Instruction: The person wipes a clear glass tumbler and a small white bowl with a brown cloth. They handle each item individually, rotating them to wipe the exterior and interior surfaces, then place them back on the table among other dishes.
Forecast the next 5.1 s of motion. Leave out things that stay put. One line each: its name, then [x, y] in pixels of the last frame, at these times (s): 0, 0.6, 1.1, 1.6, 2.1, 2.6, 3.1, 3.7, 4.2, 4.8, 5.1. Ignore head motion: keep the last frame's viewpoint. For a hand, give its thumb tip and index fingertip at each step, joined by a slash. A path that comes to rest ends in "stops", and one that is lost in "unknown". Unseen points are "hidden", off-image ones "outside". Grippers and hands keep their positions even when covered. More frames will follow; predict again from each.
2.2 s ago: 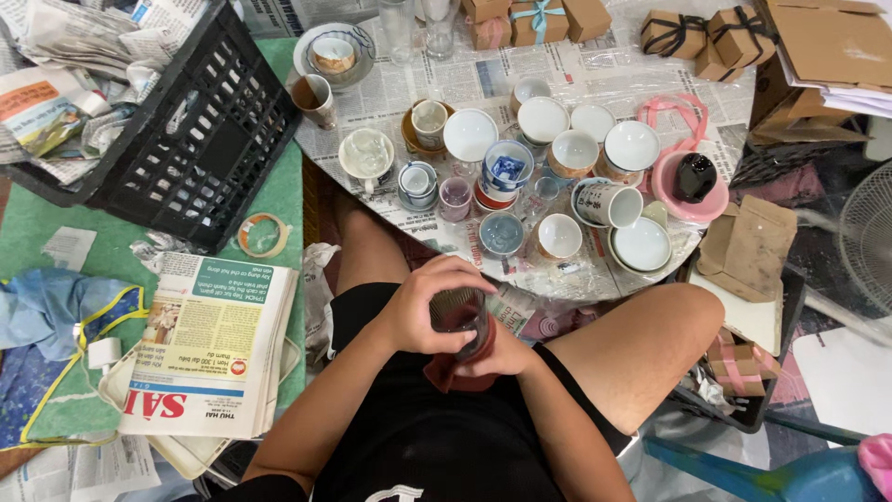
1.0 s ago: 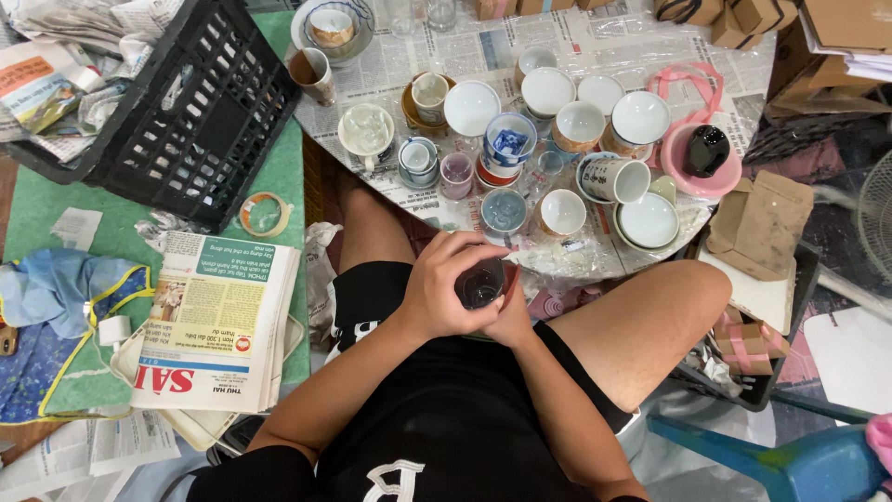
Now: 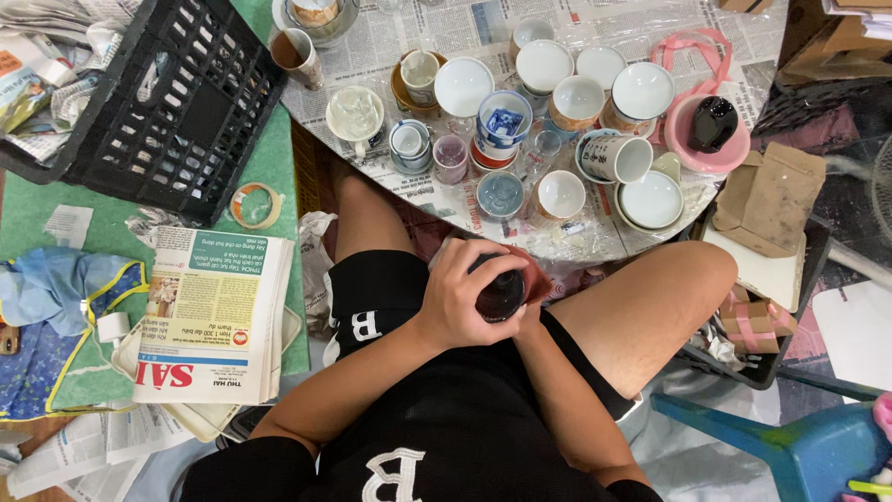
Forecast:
clear ribbed glass tumbler: [499, 293] [488, 294] [515, 359] [509, 285] [486, 270] [489, 261] [511, 280] [511, 254] [509, 269] [541, 262] [529, 271]
reddish-brown cloth: [534, 283] [522, 289] [535, 397] [482, 347] [473, 314] [520, 282] [461, 330] [484, 315] [477, 301] [481, 293] [475, 305]
left hand: [519, 306]/[520, 263] [510, 311]/[520, 266] [506, 398]/[566, 351] [478, 314]/[561, 246] [485, 304]/[514, 241] [522, 298]/[495, 225] [490, 307]/[534, 254] [518, 290]/[513, 234] [450, 262]/[507, 209] [362, 219]/[488, 201] [377, 232]/[495, 199]
right hand: [504, 278]/[504, 254] [476, 290]/[484, 256] [530, 431]/[492, 335] [514, 357]/[499, 286] [459, 326]/[471, 277] [471, 302]/[492, 264] [481, 345]/[470, 313] [476, 310]/[482, 269] [474, 316]/[496, 263] [490, 304]/[514, 250] [481, 318]/[487, 267]

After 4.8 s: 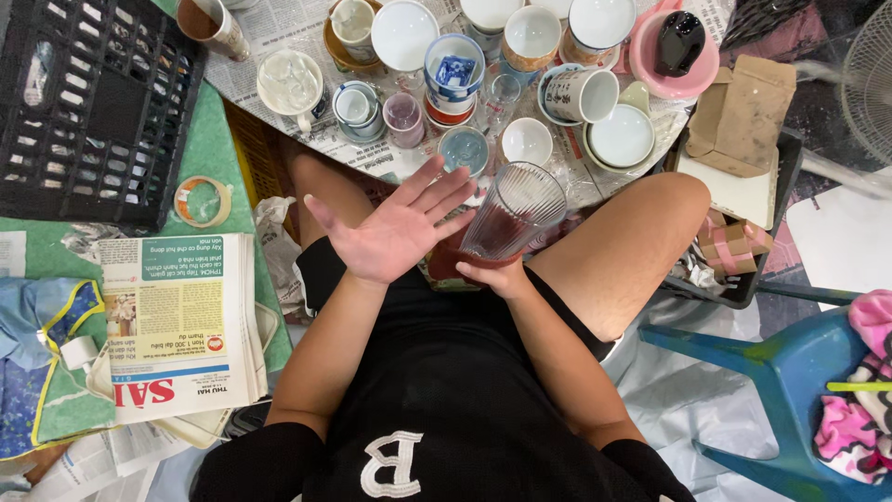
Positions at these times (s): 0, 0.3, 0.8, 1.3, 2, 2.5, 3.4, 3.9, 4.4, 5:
clear ribbed glass tumbler: [510, 213] [499, 224] [474, 240] [456, 227] [455, 241] [441, 270] [407, 259] [420, 244] [413, 283] [410, 267]
reddish-brown cloth: [453, 255] [448, 268] [441, 295] [499, 235] [495, 239] [487, 261] [440, 295] [467, 250] [461, 277] [429, 320]
left hand: [303, 200]/[440, 159] [320, 214]/[447, 156] [476, 279]/[503, 191] [488, 263]/[454, 182] [487, 264]/[460, 206] [457, 307]/[459, 227] [396, 289]/[415, 215] [444, 267]/[416, 204] [414, 330]/[427, 246] [400, 307]/[422, 224]
right hand: [463, 265]/[481, 205] [456, 281]/[455, 227] [456, 309]/[443, 268] [445, 273]/[464, 211] [436, 266]/[461, 213] [448, 321]/[435, 245] [428, 324]/[407, 267] [419, 290]/[429, 227] [441, 337]/[413, 264] [433, 326]/[413, 278]

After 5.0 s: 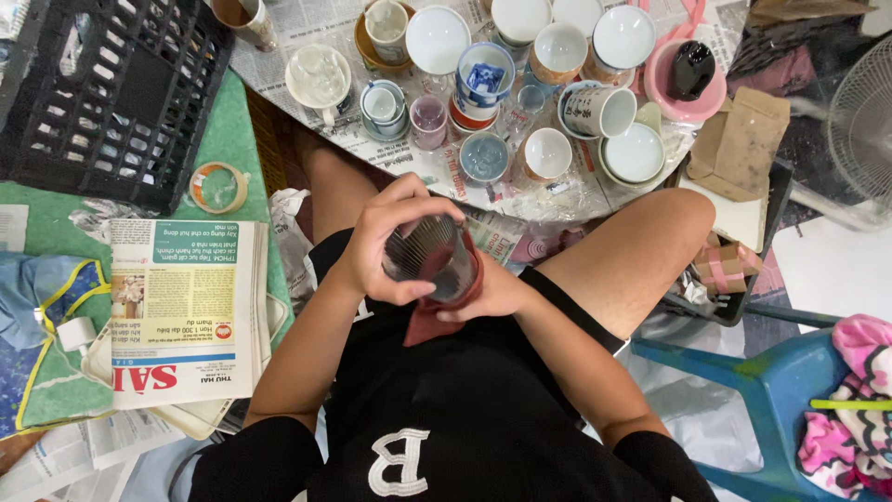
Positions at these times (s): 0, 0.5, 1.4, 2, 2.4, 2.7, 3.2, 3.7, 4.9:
clear ribbed glass tumbler: [429, 257] [439, 241] [446, 275] [434, 277] [444, 255] [522, 279] [555, 250] [496, 253] [476, 190]
reddish-brown cloth: [440, 312] [485, 242] [484, 273] [441, 334] [444, 317] [531, 262] [557, 271] [520, 271] [510, 247]
left hand: [425, 292]/[450, 214] [458, 269]/[442, 196] [443, 318]/[451, 236] [416, 312]/[448, 234] [439, 283]/[443, 207] [523, 312]/[520, 227] [549, 290]/[551, 217] [488, 303]/[517, 230] [492, 223]/[488, 167]
right hand: [445, 318]/[426, 270] [436, 286]/[447, 224] [449, 327]/[443, 252] [458, 338]/[426, 290] [444, 317]/[440, 257] [481, 302]/[493, 238] [500, 286]/[525, 232] [468, 313]/[478, 248] [463, 257]/[483, 224]

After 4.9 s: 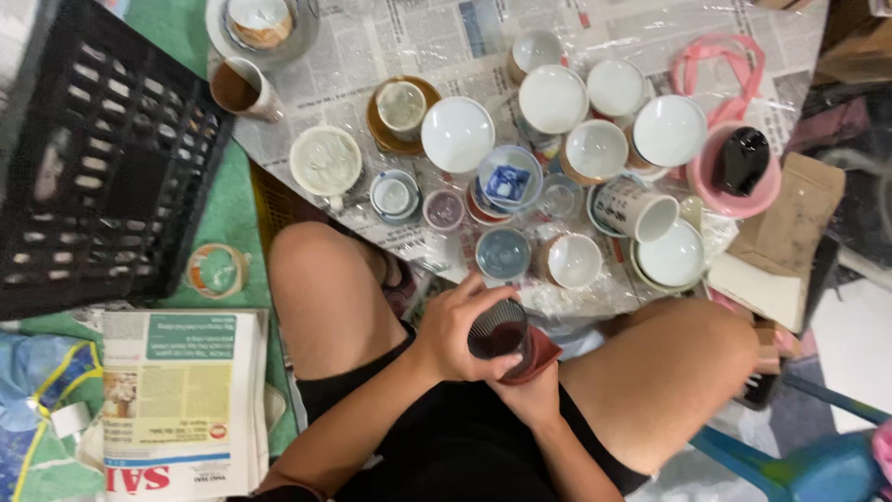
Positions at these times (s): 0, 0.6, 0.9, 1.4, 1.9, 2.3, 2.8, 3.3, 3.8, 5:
clear ribbed glass tumbler: [500, 335] [542, 352] [530, 345] [437, 174] outside outside outside outside outside outside
reddish-brown cloth: [535, 356] [601, 399] [602, 414] [514, 348] [499, 296] [515, 297] [510, 300] [508, 300] [507, 299] [510, 310]
small white bowl: [457, 134] [457, 134] [457, 134] [457, 134] [457, 134] [457, 134] [457, 134] [457, 134] [469, 124] [408, 210]
left hand: [517, 362]/[513, 291] [591, 463]/[571, 370] outside/[579, 393] [462, 252]/[456, 89] outside outside outside outside [463, 139]/[483, 63] [376, 249]/[391, 120]
right hand: [483, 364]/[505, 326] [527, 397]/[563, 358] [511, 434]/[562, 357] [512, 340]/[516, 294] [516, 314]/[499, 270] [556, 309]/[518, 269] [559, 306]/[512, 275] [551, 299]/[509, 272] [540, 292]/[509, 274] [550, 282]/[515, 275]

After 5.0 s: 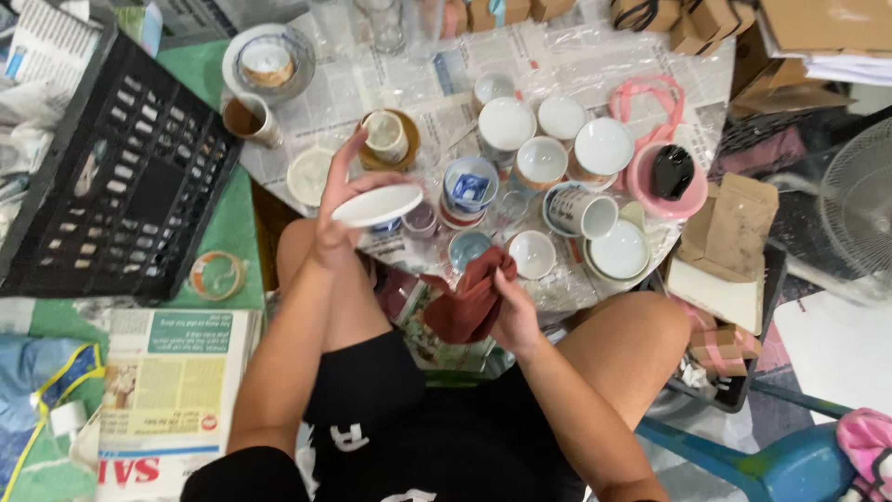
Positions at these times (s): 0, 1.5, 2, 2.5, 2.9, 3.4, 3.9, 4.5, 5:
reddish-brown cloth: [470, 297] [473, 275] [381, 314] [390, 328] [395, 321] [391, 332] [412, 325] [434, 315] [444, 305]
small white bowl: [378, 208] [428, 297] [406, 298] [405, 317] [398, 318] [411, 315] [415, 312] [425, 290] [429, 288]
left hand: [345, 227]/[362, 136] [389, 284]/[436, 264] [388, 280]/[418, 259] [385, 280]/[432, 274] [368, 281]/[423, 269] [385, 272]/[432, 266] [400, 287]/[451, 280] [414, 289]/[449, 273] [435, 318]/[425, 260]
right hand: [503, 272]/[474, 268] [484, 332]/[463, 276] [392, 358]/[382, 305] [414, 363]/[406, 299] [428, 353]/[392, 332] [409, 366]/[403, 303] [445, 338]/[432, 319] [454, 336]/[434, 309] [456, 335]/[443, 296]

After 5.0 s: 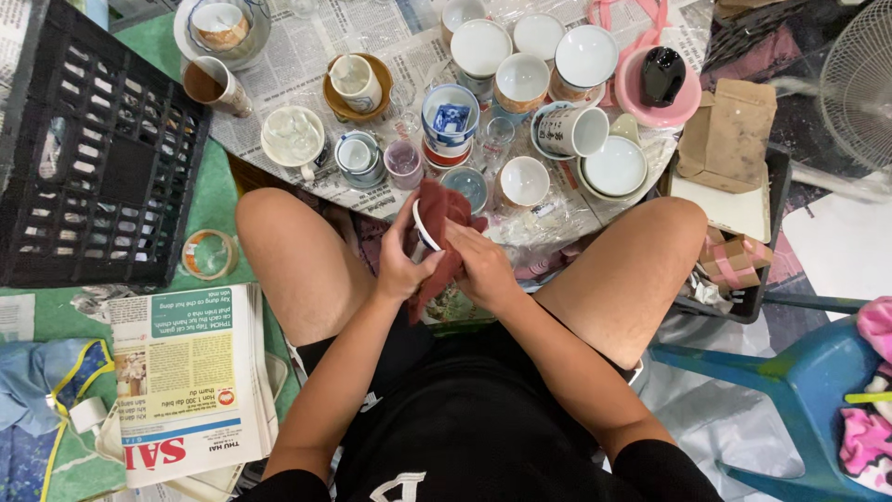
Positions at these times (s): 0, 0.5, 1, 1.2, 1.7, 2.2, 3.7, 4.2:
small white bowl: [426, 229] [424, 233] [416, 231] [419, 231] [422, 230] [422, 227] [427, 234] [424, 248]
left hand: [437, 252]/[418, 200] [407, 225]/[436, 214] [408, 231]/[430, 206] [419, 237]/[431, 208] [413, 228]/[437, 216] [430, 244]/[433, 209] [438, 262]/[437, 203] [387, 256]/[429, 215]
right hand: [460, 267]/[441, 226] [459, 266]/[439, 229] [457, 266]/[436, 231] [458, 264]/[436, 227] [461, 264]/[436, 228] [462, 262]/[439, 229] [459, 266]/[448, 251] [454, 254]/[453, 243]

